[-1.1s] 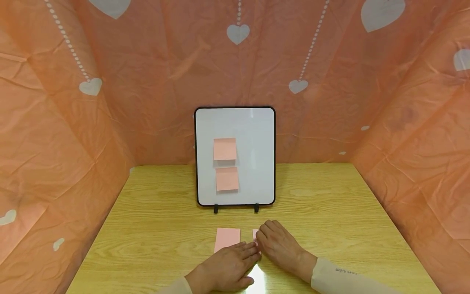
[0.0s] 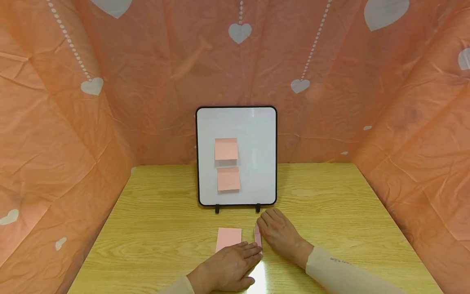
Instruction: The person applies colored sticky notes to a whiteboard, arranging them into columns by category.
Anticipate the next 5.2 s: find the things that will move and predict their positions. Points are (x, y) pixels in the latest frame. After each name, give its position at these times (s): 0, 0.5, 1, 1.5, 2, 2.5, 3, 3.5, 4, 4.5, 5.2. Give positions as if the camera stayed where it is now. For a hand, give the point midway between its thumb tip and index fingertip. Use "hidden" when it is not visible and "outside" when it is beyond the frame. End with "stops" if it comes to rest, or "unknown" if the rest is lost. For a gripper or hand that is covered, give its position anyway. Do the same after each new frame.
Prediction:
narrow pink sticky note: (257, 232) (258, 226) (258, 207) (259, 194) (260, 162) (258, 148) stops
right hand: (261, 226) (263, 221) (262, 213) (262, 193) (261, 164) (259, 150) (260, 147) (260, 147) (260, 149) stops

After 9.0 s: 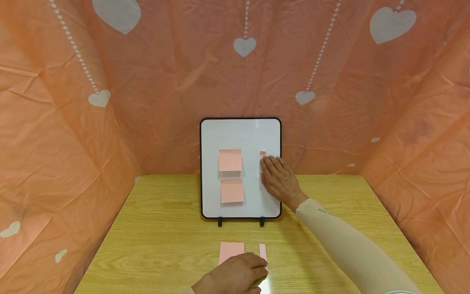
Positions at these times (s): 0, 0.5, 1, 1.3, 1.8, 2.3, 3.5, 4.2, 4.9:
left hand: (260, 284) (261, 275) (251, 220) (248, 176) (255, 165) (254, 161) stops

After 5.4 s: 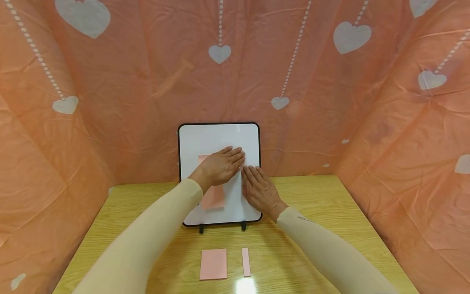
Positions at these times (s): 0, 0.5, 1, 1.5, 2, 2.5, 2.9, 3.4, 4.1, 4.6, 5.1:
right hand: (240, 179) (239, 180) (240, 180) (239, 181) (243, 187) (249, 214) (252, 236) (251, 259) (246, 272) (245, 270) (247, 266)

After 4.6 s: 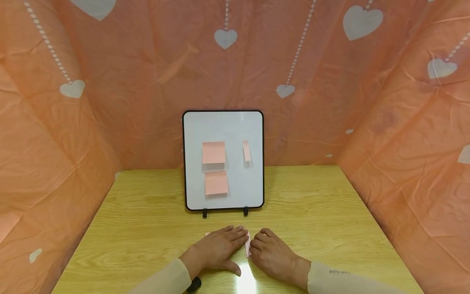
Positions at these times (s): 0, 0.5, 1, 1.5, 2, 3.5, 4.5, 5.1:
left hand: (243, 254) (242, 254) (243, 254) (243, 254) (243, 255) (237, 247) (245, 264) (245, 266)
right hand: (247, 253) (250, 250) (248, 248) (249, 246) (247, 243) (249, 242) (246, 237) (248, 232)

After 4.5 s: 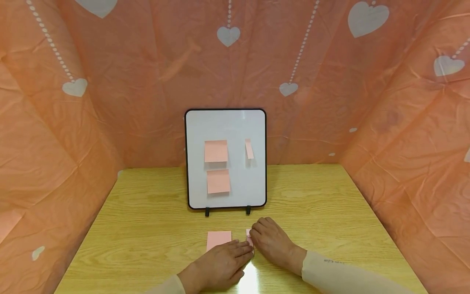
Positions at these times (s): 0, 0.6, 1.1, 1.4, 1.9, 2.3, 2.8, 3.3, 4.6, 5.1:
narrow pink sticky note: (249, 238) (249, 236) (250, 228) (252, 205) (253, 181) (250, 177) stops
right hand: (249, 236) (250, 231) (250, 223) (252, 208) (253, 182) (250, 176) stops

